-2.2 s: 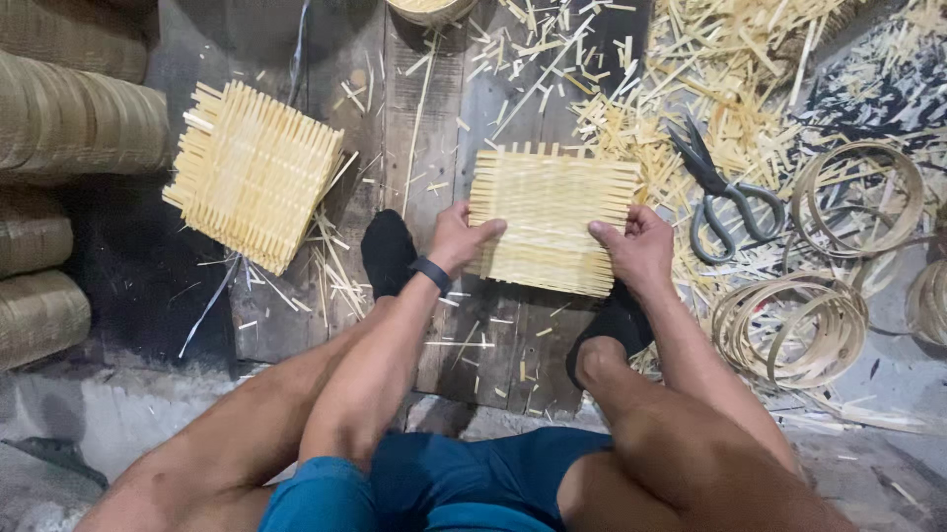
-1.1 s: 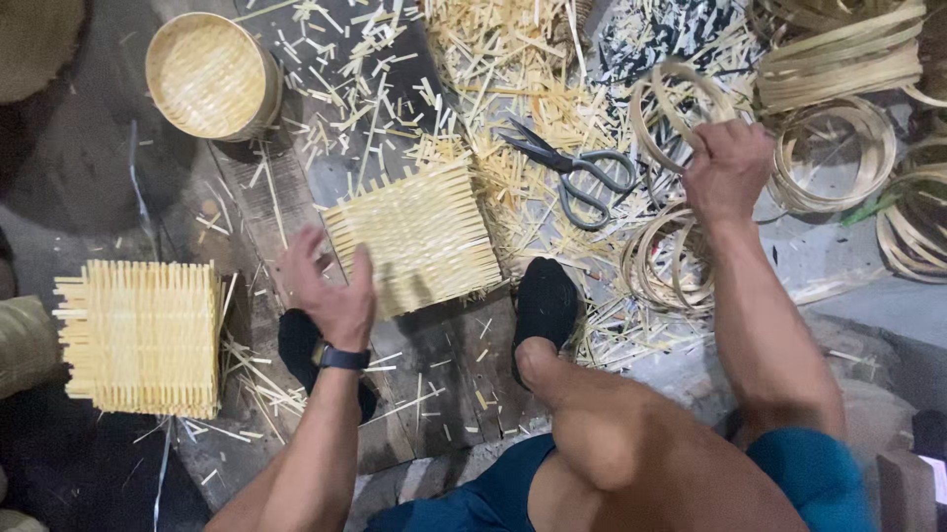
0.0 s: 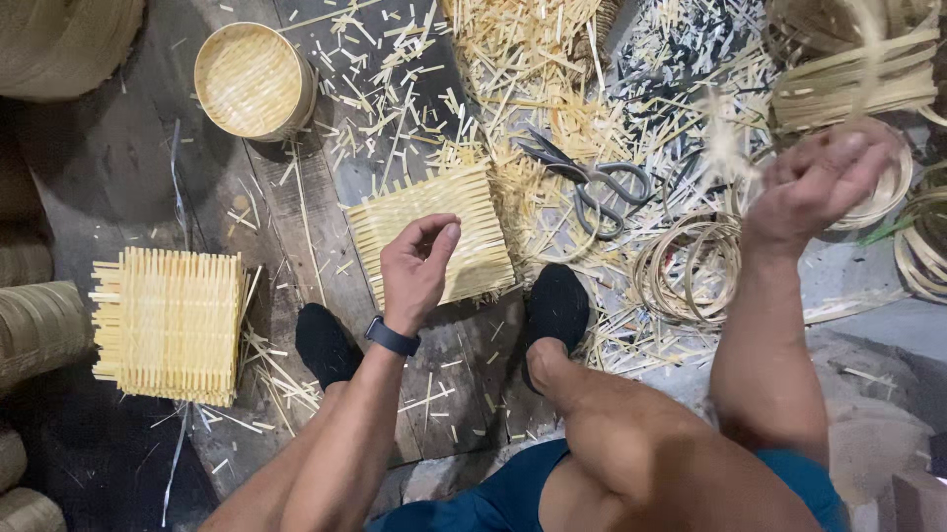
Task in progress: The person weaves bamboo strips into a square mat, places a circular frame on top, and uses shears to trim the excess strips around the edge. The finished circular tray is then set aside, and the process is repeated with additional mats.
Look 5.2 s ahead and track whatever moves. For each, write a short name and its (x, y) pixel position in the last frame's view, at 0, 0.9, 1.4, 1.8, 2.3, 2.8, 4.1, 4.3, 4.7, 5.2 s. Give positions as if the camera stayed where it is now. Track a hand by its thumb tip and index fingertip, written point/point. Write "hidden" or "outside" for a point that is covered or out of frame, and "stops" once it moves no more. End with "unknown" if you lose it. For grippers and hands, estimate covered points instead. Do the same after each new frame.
thin bamboo hoop: (799, 96) (903, 70) (514, 243) (495, 262) (468, 251) (426, 250) stops
loose bunch of bamboo hoops: (728, 155) (666, 184) stops
left hand: (456, 228)/(454, 217) (438, 228)/(437, 217) (432, 188)/(462, 201) (426, 221)/(433, 244) (386, 225)/(400, 250) (363, 259)/(357, 251) (374, 262)/(370, 256) (376, 262)/(372, 258) (396, 216)/(391, 206) (401, 201)/(406, 200)
right hand: (856, 134)/(826, 142) (933, 137)/(921, 115) (578, 178)/(571, 202) (532, 184)/(558, 217) (516, 186)/(514, 220) (470, 231)/(479, 223) (467, 230)/(472, 223) (472, 233)/(477, 224) (440, 288)/(452, 310) (440, 295)/(455, 306)

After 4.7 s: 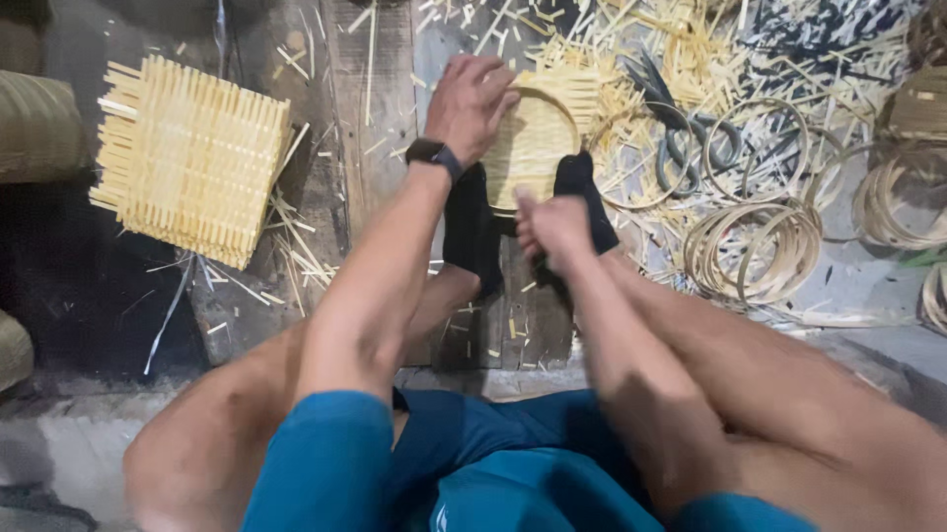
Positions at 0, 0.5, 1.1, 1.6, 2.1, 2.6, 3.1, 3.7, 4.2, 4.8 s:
woven bamboo mat: (530, 143) (527, 139) (514, 153) (539, 104) (525, 146) (532, 105) (532, 122) (547, 131) (557, 134) (556, 136)
thin bamboo hoop: (522, 149) (518, 146) (514, 151) (540, 104) (516, 156) (532, 108) (528, 125) (546, 133) (557, 135) (556, 139)
large metal shears: (675, 121) (675, 121) (675, 121) (675, 121) (675, 121) (672, 109) (656, 159) (632, 146) (620, 135) (633, 143)
round wooden mold with block handle: hidden hidden hidden (535, 144) (514, 156) (533, 115) (528, 125) (547, 135) (558, 137) (557, 141)
left hand: (508, 96)/(503, 83) (508, 84)/(510, 85) (501, 84)/(495, 94) (528, 114)/(520, 81) (505, 205)/(477, 164) (544, 172)/(541, 109) (542, 165)/(518, 85) (542, 181)/(550, 99) (567, 170)/(547, 89) (536, 182)/(576, 112)
right hand: (518, 194)/(524, 221) (515, 201)/(525, 218) (536, 78)/(538, 96) (764, 177)/(778, 157) (716, 195)/(708, 184) (669, 160)/(695, 123) (662, 195)/(674, 183) (643, 154)/(672, 150) (638, 156)/(675, 135) (649, 151)/(672, 135)

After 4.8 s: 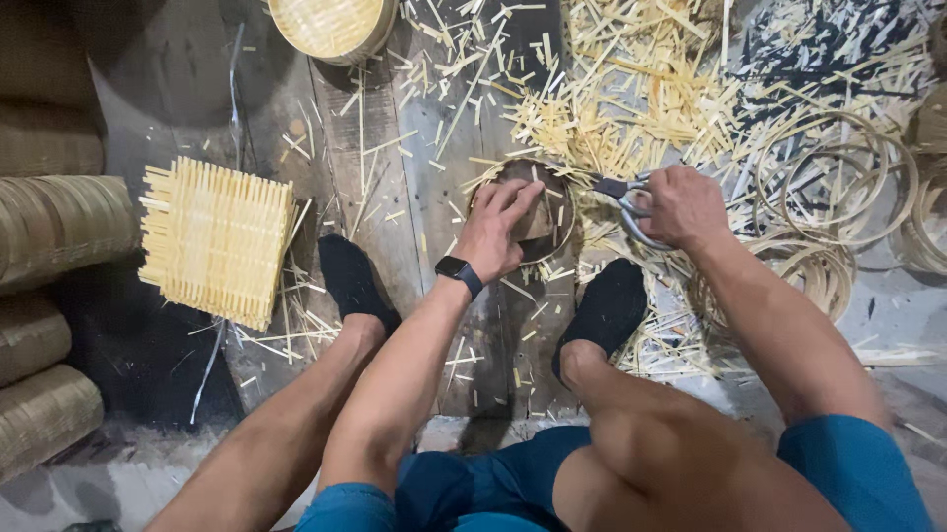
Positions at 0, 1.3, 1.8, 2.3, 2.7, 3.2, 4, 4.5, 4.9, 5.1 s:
woven bamboo mat: (524, 207) (525, 209) (525, 211) (528, 213) (528, 218) (523, 218) (541, 235) (542, 233) (539, 229) (535, 216)
thin bamboo hoop: (524, 210) (525, 212) (525, 212) (528, 213) (528, 218) (523, 218) (541, 235) (542, 233) (539, 229) (535, 216)
large metal shears: (623, 191) (608, 189) (614, 200) (607, 188) (601, 187) (611, 188) (673, 151) stops
round wooden mold with block handle: (525, 211) (527, 213) (528, 215) (531, 215) (531, 220) (525, 222) (541, 237) (541, 234) (538, 228) (533, 216)
left hand: (509, 250)/(538, 186) (552, 239)/(493, 180) (552, 240)/(506, 185) (534, 255)/(525, 178) (518, 259)/(544, 191) (503, 249)/(554, 208) (515, 203)/(509, 192) (492, 234)/(489, 236) (495, 240)/(497, 243) (512, 254)/(515, 258)
right hand: (632, 204)/(657, 186) (616, 218)/(652, 193) (618, 221)/(650, 197) (622, 211)/(653, 190) (620, 208)/(652, 191) (631, 200)/(649, 198) (574, 202)/(580, 203) (587, 240)/(588, 240) (591, 229)/(589, 231) (582, 236)/(581, 241)

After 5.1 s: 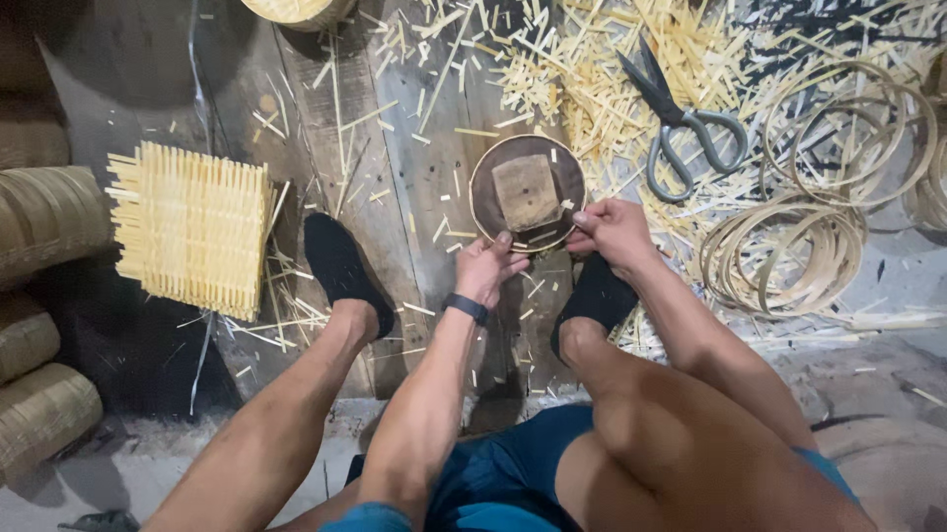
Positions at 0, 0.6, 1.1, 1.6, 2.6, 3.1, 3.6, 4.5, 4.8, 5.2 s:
woven bamboo mat: (527, 194) (527, 190) (468, 174) (474, 161) outside outside stops
thin bamboo hoop: (527, 194) (529, 190) (469, 173) (477, 160) outside outside stops
round wooden mold with block handle: (527, 194) (551, 204) (644, 157) (667, 161) (665, 160) (508, 174) (492, 177) hidden hidden hidden
woven bamboo mat: (192, 228) (192, 228) (192, 228) (192, 228) (192, 228) (192, 228) (182, 228) (483, 185) stops
left hand: (505, 234)/(509, 238) (512, 212)/(504, 189) (424, 201)/(438, 197) (436, 221)/(462, 196) (312, 33)/(316, 4) (454, 170)/(449, 154) (255, 249)/(218, 232) (434, 204)/(412, 188) (437, 204)/(427, 192) (427, 199)/(394, 177)
right hand: (577, 212)/(576, 218) (543, 221)/(576, 193) (637, 166)/(689, 139) (641, 166)/(694, 138) (636, 168)/(687, 138) (551, 154)/(537, 172) (563, 209)/(558, 218) (535, 186)/(541, 169) (538, 180)/(545, 159) (770, 149)/(812, 134)

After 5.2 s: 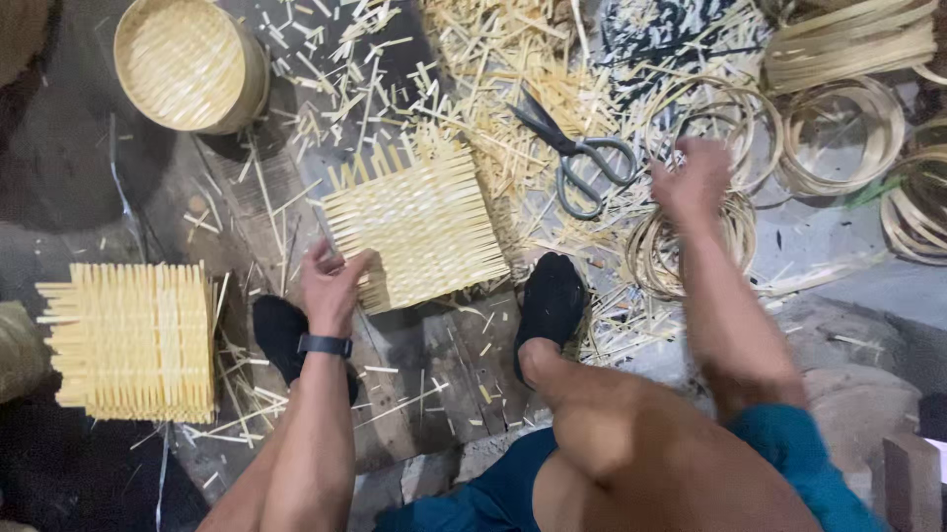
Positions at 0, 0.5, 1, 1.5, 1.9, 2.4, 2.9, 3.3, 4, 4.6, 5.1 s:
thin bamboo hoop: (718, 140) (732, 145) (726, 156) (537, 400) (424, 412) (356, 299) (362, 289) (395, 256) (400, 246) (406, 252) (412, 235)
left hand: (365, 257)/(330, 243) (351, 232)/(306, 207) (336, 282)/(307, 263) (445, 311)/(441, 284) (267, 278)/(321, 327) (244, 269)/(267, 282) (287, 238)/(295, 263) (350, 255)/(341, 245) (356, 253)/(346, 246) (360, 251)/(351, 247) (386, 187)/(387, 181)
right hand: (653, 162)/(681, 145) (719, 197)/(727, 183) (727, 197)/(733, 192) (497, 295)/(494, 267) (345, 355)/(340, 335) (431, 196)/(414, 218) (413, 220)/(422, 241) (441, 223)/(448, 207) (448, 215)/(454, 208) (455, 215)/(460, 206) (433, 280)/(437, 297)

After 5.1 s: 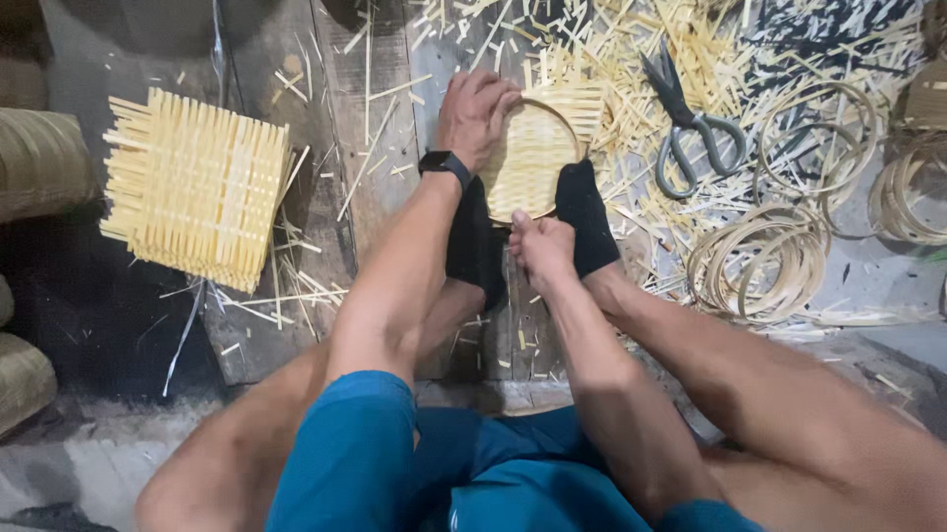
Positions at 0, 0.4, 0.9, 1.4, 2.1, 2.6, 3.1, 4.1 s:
large metal shears: (687, 123) (687, 123) (687, 123) (687, 123) (687, 123) (672, 134) (677, 160) (642, 134)
round wooden mold with block handle: hidden hidden hidden hidden (545, 138) (520, 160) (546, 137) (550, 148)
woven bamboo mat: (530, 151) (525, 143) (513, 154) (507, 164) (571, 159) (546, 148) (570, 128) (572, 140)
thin bamboo hoop: (524, 158) (516, 151) (512, 164) (506, 170) (553, 142) (520, 160) (546, 137) (550, 148)
left hand: (515, 99)/(516, 94) (498, 89)/(500, 93) (504, 91)/(494, 90) (462, 137)/(453, 139) (519, 193)/(539, 178) (536, 195)/(520, 126) (550, 184)/(571, 134) (544, 191)/(547, 115)
right hand: (515, 214)/(513, 233) (525, 154)/(539, 167) (532, 91)/(537, 108) (475, 102)/(506, 109) (748, 182)/(756, 175) (670, 189)/(694, 158) (655, 192)/(688, 200) (641, 154)/(679, 138)

